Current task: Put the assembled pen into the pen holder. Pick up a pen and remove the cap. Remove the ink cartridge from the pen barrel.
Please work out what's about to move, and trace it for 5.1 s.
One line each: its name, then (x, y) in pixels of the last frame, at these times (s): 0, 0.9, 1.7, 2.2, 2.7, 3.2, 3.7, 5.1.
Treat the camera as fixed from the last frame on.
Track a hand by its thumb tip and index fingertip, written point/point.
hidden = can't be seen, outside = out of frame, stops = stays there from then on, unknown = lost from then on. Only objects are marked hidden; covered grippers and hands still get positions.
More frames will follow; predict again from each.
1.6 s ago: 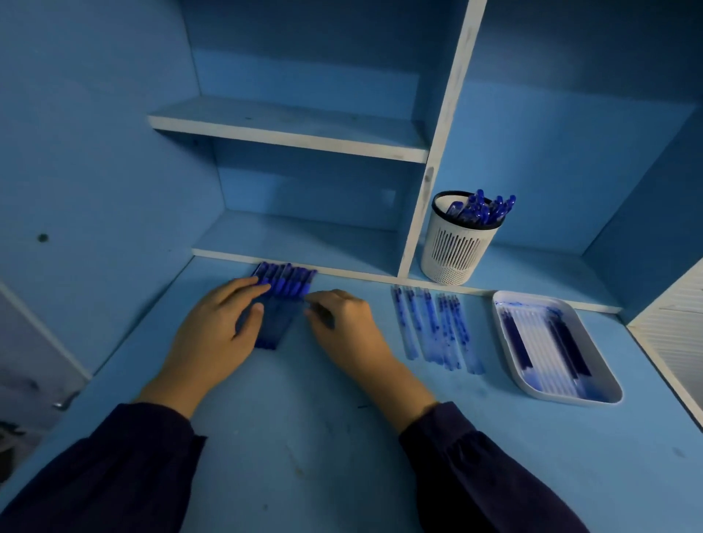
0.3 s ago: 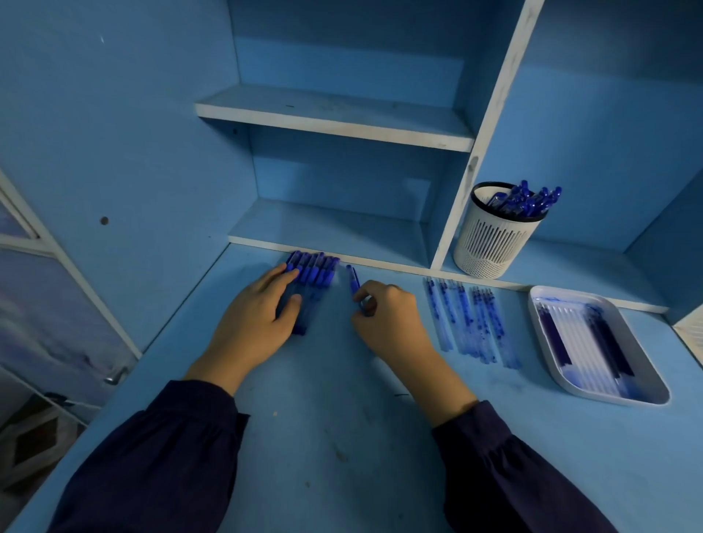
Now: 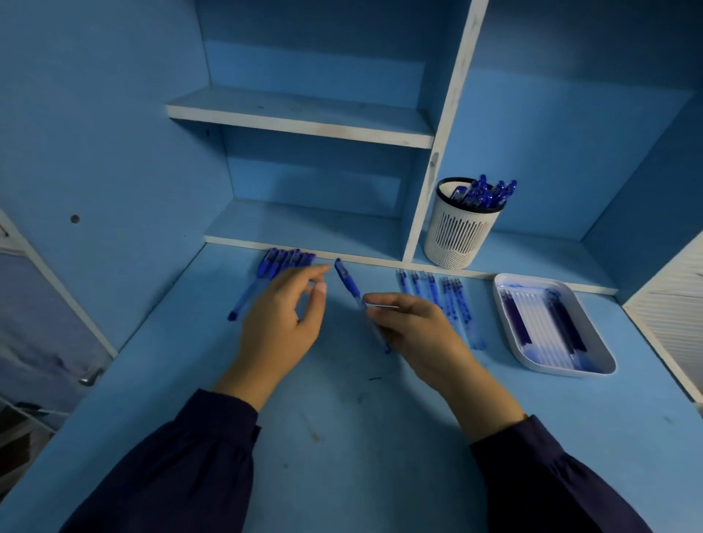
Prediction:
blue gel pen: (360, 302) (417, 330) (422, 342) (396, 316) (400, 332) (402, 343) (403, 345) (398, 340)
blue pen cap: hidden (438, 312) (447, 321) (428, 334) (410, 345) stops
small metal pen tip: hidden hidden hidden (413, 304) (421, 327) (425, 346) (425, 348) (426, 339)
left hand: (320, 284)/(326, 268) (410, 334)/(422, 312) (413, 340)/(438, 317) (391, 322)/(399, 314) (395, 337)/(403, 324) (396, 345)/(408, 334) (393, 342)/(417, 337) (393, 342)/(402, 331)
right hand: (368, 312)/(363, 301) (449, 316)/(452, 294) (456, 316)/(451, 309) (433, 342)/(436, 334) (444, 337)/(432, 334) (429, 340)/(430, 345) (433, 338)/(431, 342) (422, 343)/(423, 336)

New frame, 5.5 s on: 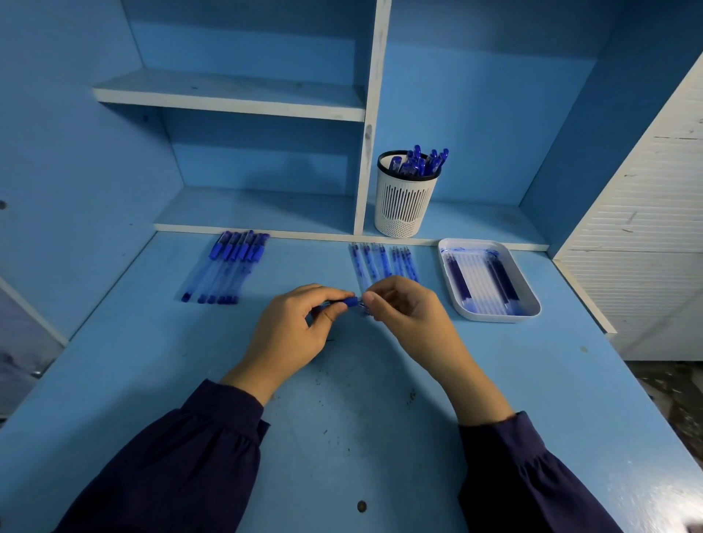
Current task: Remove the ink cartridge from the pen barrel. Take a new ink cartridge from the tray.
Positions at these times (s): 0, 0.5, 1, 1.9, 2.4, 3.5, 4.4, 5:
blue gel pen: (346, 302) (341, 298) (331, 289) (338, 296) (341, 294) (317, 259) (370, 258) (368, 262)
small metal pen tip: (365, 301) (380, 289) (361, 321) stops
nearly empty ink cartridge: hidden (364, 292) (351, 282) (366, 289) (380, 277) (353, 257) hidden hidden
left hand: (340, 306)/(350, 294) (338, 300)/(345, 291) (327, 291)/(333, 281) (336, 297)/(343, 288) (338, 296)/(342, 288) (311, 263)/(317, 251) (364, 259)/(378, 249) (364, 263)/(375, 253)
right hand: (364, 297)/(365, 298) (381, 292)/(377, 286) (364, 326)/(361, 324) (389, 284)/(387, 284) (413, 268)/(414, 258) (352, 253)/(345, 248) (475, 274)/(464, 269) (471, 280)/(461, 275)

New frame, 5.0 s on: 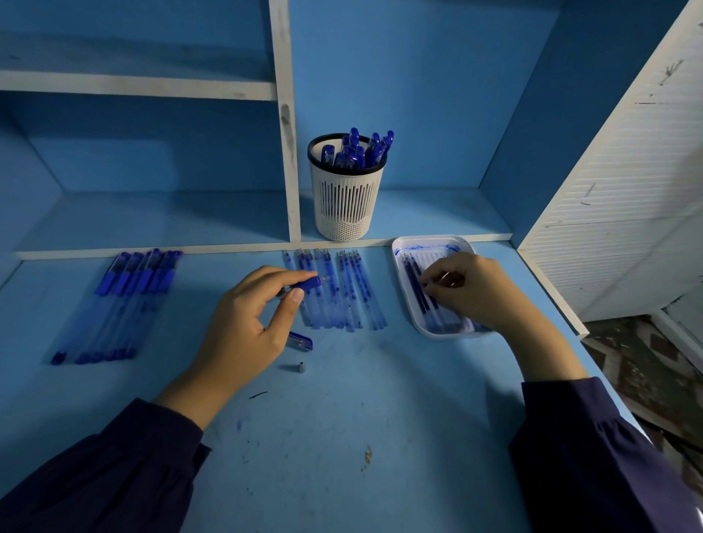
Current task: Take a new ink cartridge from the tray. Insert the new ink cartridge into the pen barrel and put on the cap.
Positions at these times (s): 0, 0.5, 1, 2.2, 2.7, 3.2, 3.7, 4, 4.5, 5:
blue gel pen: (304, 285) (305, 286) (306, 286) (306, 285) (299, 293) (289, 313) (262, 306) (271, 313) (284, 325) (286, 327)
small metal pen tip: (301, 367) (301, 367) (301, 367) (301, 367) (301, 367) (301, 367) (299, 365) (323, 305) (304, 322) (308, 324)
full blue ink cartridge: (423, 281) (427, 274) (378, 267) (348, 264) (329, 280) (310, 305) hidden hidden hidden hidden
left hand: (298, 288)/(312, 272) (298, 291)/(313, 273) (297, 291)/(311, 269) (295, 288)/(308, 270) (288, 300)/(301, 279) (280, 318)/(293, 298) (252, 313)/(264, 288) (259, 318)/(275, 298) (271, 329)/(287, 311) (274, 332)/(292, 311)
right hand: (431, 287)/(420, 283) (438, 288)/(424, 283) (391, 261)/(402, 255) (358, 270)/(352, 252) (347, 271)/(347, 267) (315, 305)/(316, 300) (304, 371)/(292, 361) (329, 309)/(321, 300) (312, 322)/(307, 320) (310, 327)/(311, 317)

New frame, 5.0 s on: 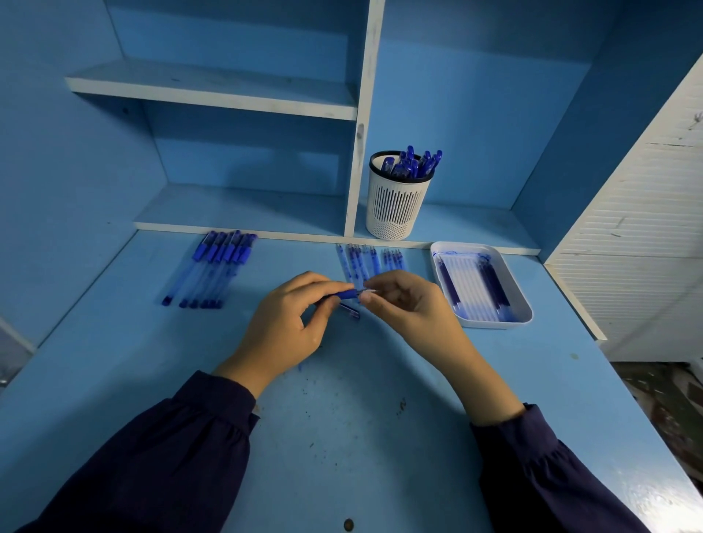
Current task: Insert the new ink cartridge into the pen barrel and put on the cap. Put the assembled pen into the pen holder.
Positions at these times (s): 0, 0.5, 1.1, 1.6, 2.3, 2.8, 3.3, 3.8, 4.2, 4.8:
blue gel pen: (344, 295) (345, 295) (346, 299) (327, 284) (329, 294) (341, 300) (343, 292) (431, 198) (456, 85) (405, 165)
blue pen cap: (350, 311) (350, 311) (350, 311) (347, 308) (370, 294) (367, 297) (367, 287) hidden hidden hidden
small metal pen tip: (362, 292) (363, 293) (369, 298) (349, 279) (350, 290) hidden hidden hidden hidden hidden
left hand: (335, 296)/(350, 283) (335, 296)/(350, 284) (337, 299)/(349, 285) (319, 288)/(331, 276) (323, 297)/(337, 287) (329, 302)/(344, 285) (331, 294)/(346, 279) (322, 269)/(316, 252) (328, 272)/(325, 254) (327, 272)/(325, 257)
right hand: (364, 295)/(365, 288) (364, 293)/(366, 295) (369, 300)/(366, 296) (357, 315)/(353, 300) (389, 288)/(378, 285) (362, 303)/(362, 290) (363, 296)/(363, 283) (469, 189)/(493, 174) (486, 69)/(494, 50) (422, 175)/(414, 165)

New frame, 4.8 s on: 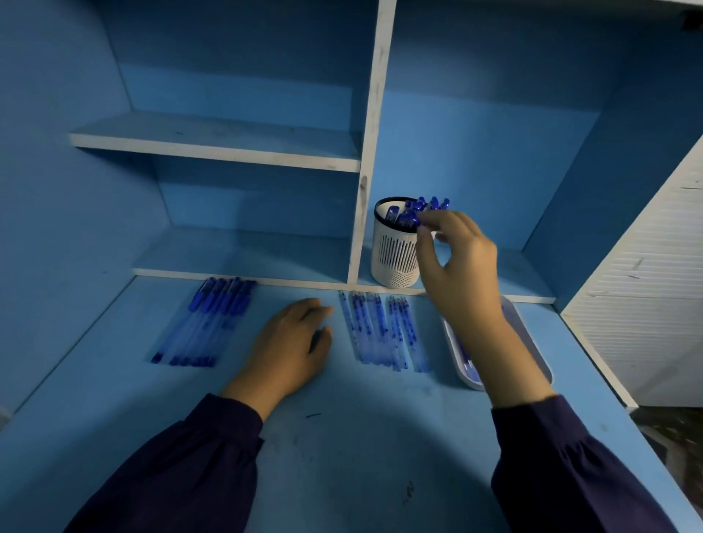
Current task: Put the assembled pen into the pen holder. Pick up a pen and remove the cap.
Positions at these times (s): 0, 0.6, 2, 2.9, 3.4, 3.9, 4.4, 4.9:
blue gel pen: hidden (235, 315) (284, 328) (323, 340) (357, 368) (350, 364) (324, 351) (337, 371)
blue pen cap: hidden hidden hidden (328, 318) (372, 363) (371, 354) (348, 381) (343, 398)
small metal pen tip: hidden hidden hidden hidden hidden hidden (343, 336) (359, 368)
left hand: (327, 325)/(326, 307) (189, 315)/(196, 293) (194, 312)/(196, 282) (320, 343)/(319, 308) (354, 371)/(365, 346) (345, 370)/(356, 341) (326, 356)/(330, 343) (338, 377)/(339, 363)
right hand: (428, 230)/(419, 218) (250, 317)/(257, 300) (290, 330)/(283, 321) (367, 358)/(359, 344) (377, 343)/(372, 344) (388, 330)/(387, 326) (357, 379)/(355, 368) (361, 350)/(358, 366)

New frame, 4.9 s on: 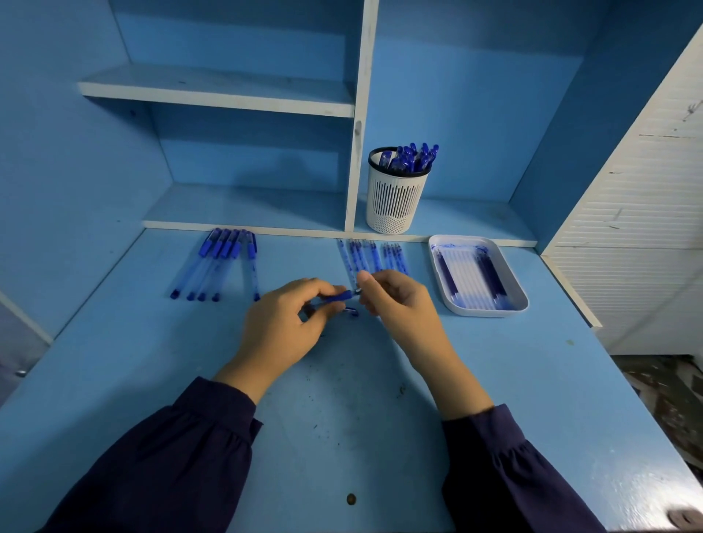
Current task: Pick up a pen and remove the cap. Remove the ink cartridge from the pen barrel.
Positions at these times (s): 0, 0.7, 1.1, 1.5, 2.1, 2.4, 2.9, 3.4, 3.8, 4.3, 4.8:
blue gel pen: (338, 297) (340, 297) (338, 295) (337, 296) (337, 295) (332, 293) (334, 293) (339, 299) (329, 289) (331, 285) (310, 252)
small metal pen tip: (358, 292) (355, 295) (359, 292) (357, 293) (364, 290) (381, 288) (365, 320) stops
nearly empty ink cartridge: hidden hidden hidden hidden hidden (353, 289) (353, 289) (353, 296) (372, 275) (410, 244) (340, 250)
left hand: (340, 303)/(340, 291) (334, 289)/(341, 288) (331, 288)/(338, 288) (333, 291)/(339, 288) (332, 291)/(337, 287) (328, 288)/(334, 285) (329, 289)/(334, 284) (335, 296)/(340, 290) (325, 288)/(329, 285) (325, 285)/(330, 282) (306, 256)/(311, 244)
right hand: (360, 276)/(357, 292) (358, 287)/(363, 299) (359, 297)/(356, 290) (358, 296)/(359, 287) (365, 297)/(366, 289) (383, 291)/(383, 284) (369, 326)/(361, 319) (356, 302)/(354, 296) (405, 273)/(397, 265) (412, 248)/(414, 240) (342, 248)/(332, 239)

